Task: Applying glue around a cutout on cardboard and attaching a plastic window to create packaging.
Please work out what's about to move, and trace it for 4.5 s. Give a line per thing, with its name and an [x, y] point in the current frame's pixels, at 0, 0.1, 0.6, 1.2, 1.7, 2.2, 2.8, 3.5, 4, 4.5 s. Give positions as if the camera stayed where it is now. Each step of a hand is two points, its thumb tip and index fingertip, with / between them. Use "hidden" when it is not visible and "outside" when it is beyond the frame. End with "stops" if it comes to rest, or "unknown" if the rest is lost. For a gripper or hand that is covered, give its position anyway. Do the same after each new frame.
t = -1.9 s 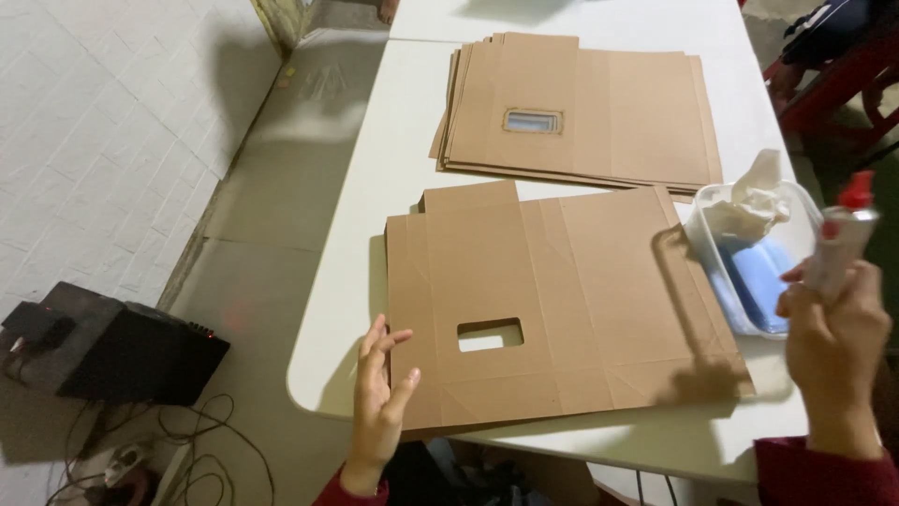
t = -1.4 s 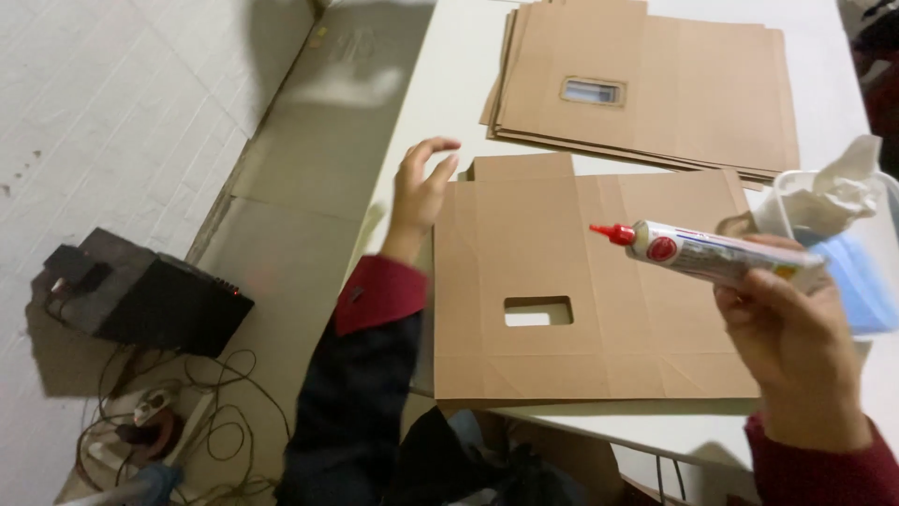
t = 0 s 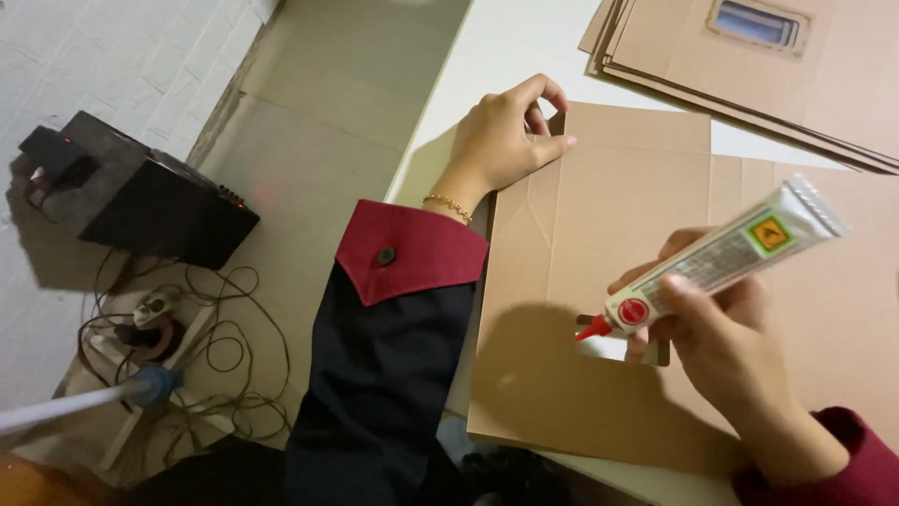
glue tube with red nozzle: [716, 259] [714, 261] [694, 321] [700, 336] [697, 359] [679, 374] [690, 366] [687, 366] [670, 349] [688, 359]
right hand: [665, 280]/[663, 267] [655, 276]/[664, 261] [617, 332]/[608, 322] [625, 345]/[642, 312] [616, 357]/[623, 334] [597, 368]/[596, 355] [605, 359]/[613, 335] [604, 362]/[611, 337] [592, 348]/[594, 337] [605, 357]/[607, 331]

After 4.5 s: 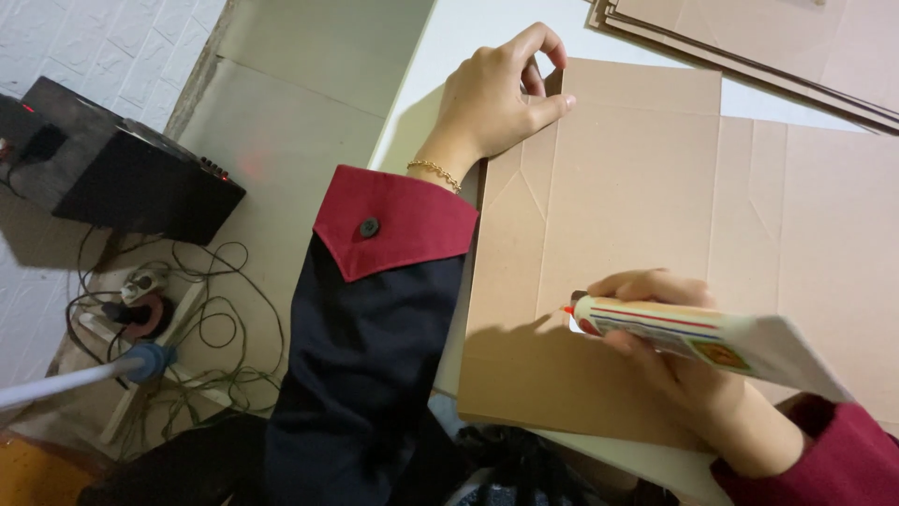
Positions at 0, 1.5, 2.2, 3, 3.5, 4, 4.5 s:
glue tube with red nozzle: [698, 337] [681, 324] [681, 308] [694, 295] [709, 296] [720, 287] [747, 288]
right hand: [608, 335]/[610, 307] [602, 326]/[613, 294] [597, 308]/[604, 285] [609, 288]/[602, 278] [620, 291]/[628, 273] [636, 286]/[647, 260] [662, 283]/[658, 267]

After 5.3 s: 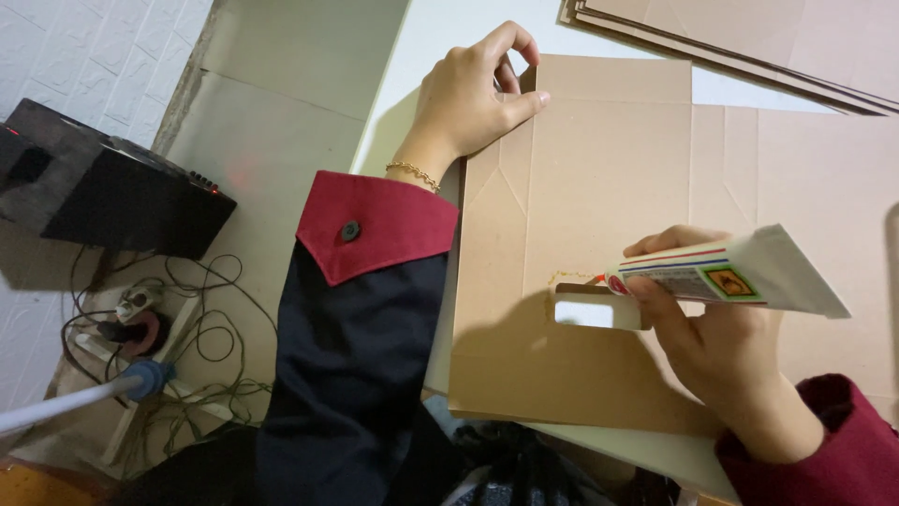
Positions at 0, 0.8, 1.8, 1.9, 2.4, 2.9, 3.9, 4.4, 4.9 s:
glue tube with red nozzle: [719, 273] [749, 280] [748, 279] [746, 282] [756, 287] [718, 284] [757, 272] [785, 278] [787, 288]
right hand: [639, 271]/[643, 257] [660, 274]/[658, 263] [667, 285]/[670, 261] [655, 286]/[647, 264] [673, 288]/[670, 259] [643, 289]/[651, 260] [683, 277]/[677, 273] [706, 276]/[690, 277] [697, 284]/[706, 264]

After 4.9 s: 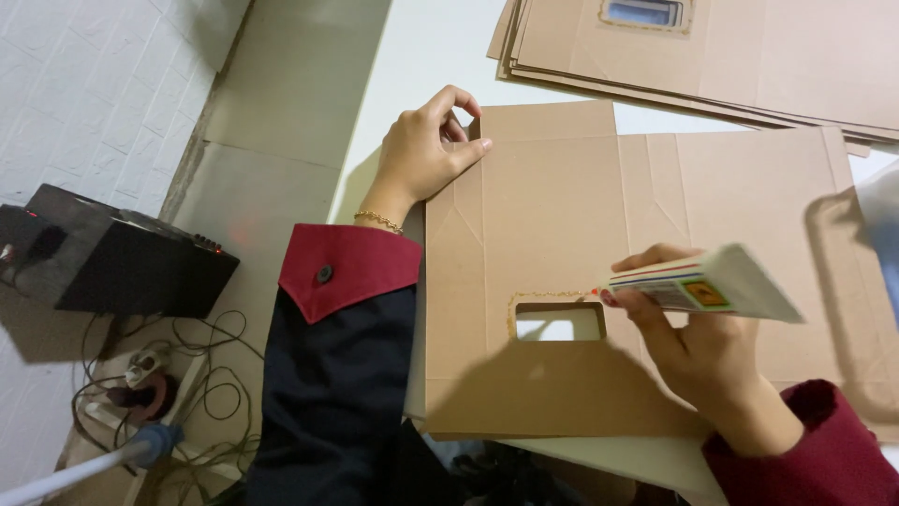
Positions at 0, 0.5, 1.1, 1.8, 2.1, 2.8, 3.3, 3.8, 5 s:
glue tube with red nozzle: [694, 285] [702, 283] [701, 276] [706, 280] [732, 301] [718, 304] [740, 316] [727, 316] [735, 344]
right hand: [622, 289]/[629, 271] [631, 285]/[629, 281] [640, 279]/[628, 288] [641, 286]/[631, 299] [653, 292]/[644, 298] [646, 304]/[643, 298] [657, 309]/[647, 310] [648, 314]/[640, 305] [652, 339]/[645, 339]

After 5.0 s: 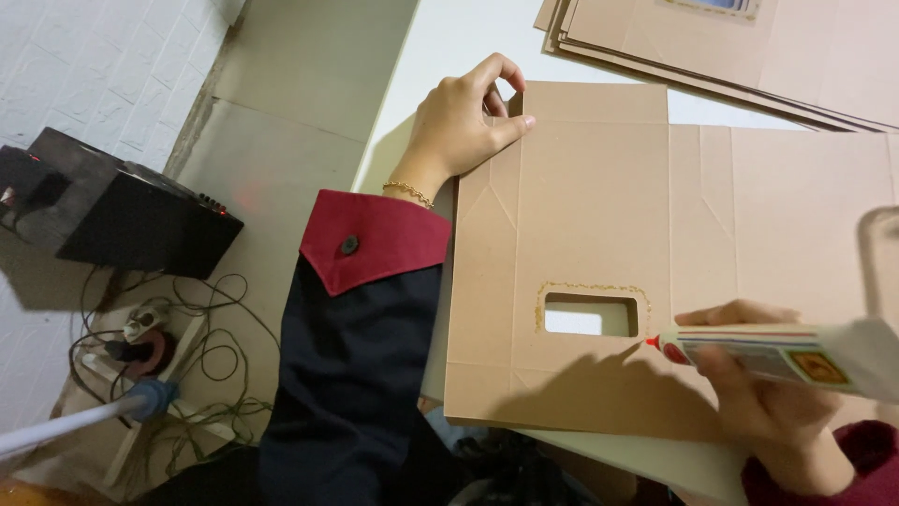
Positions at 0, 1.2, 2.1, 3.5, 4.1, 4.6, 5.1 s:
glue tube with red nozzle: [789, 354] [760, 358] [747, 377] [719, 356] [712, 361] [727, 375] [695, 363]
right hand: [696, 341]/[687, 340] [677, 356]/[680, 327] [656, 366]/[654, 345] [637, 348]/[625, 342] [634, 350]/[626, 344] [640, 360]/[634, 355] [622, 357]/[622, 326]

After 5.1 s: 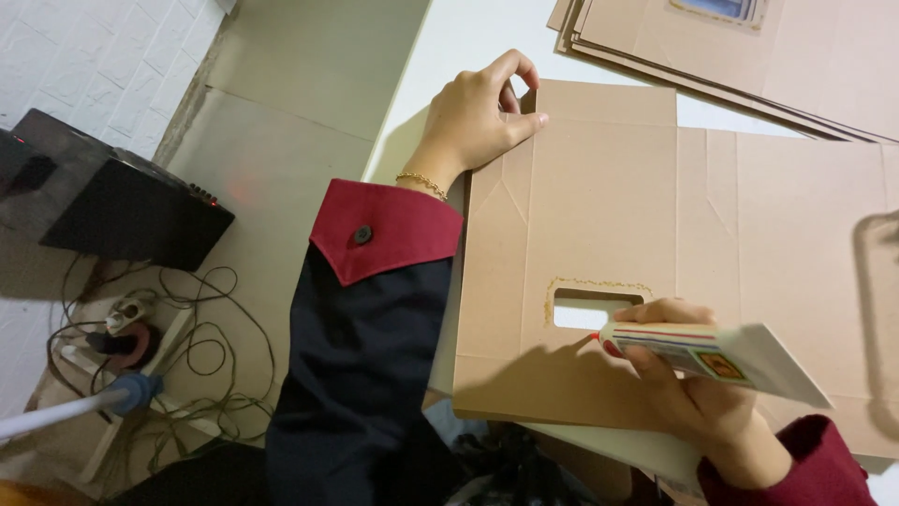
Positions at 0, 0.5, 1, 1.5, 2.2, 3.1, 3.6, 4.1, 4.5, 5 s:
glue tube with red nozzle: [705, 354] [689, 351] [677, 349] [673, 353] [649, 347] [639, 333] [641, 333] [649, 339] [653, 334] [674, 339]
right hand: [634, 348]/[633, 318] [624, 347]/[620, 323] [604, 344]/[594, 339] [600, 347]/[592, 332] [585, 345]/[590, 313] [570, 331]/[564, 314] [583, 340]/[583, 317] [588, 342]/[584, 317] [588, 336]/[582, 328] [608, 337]/[602, 322]

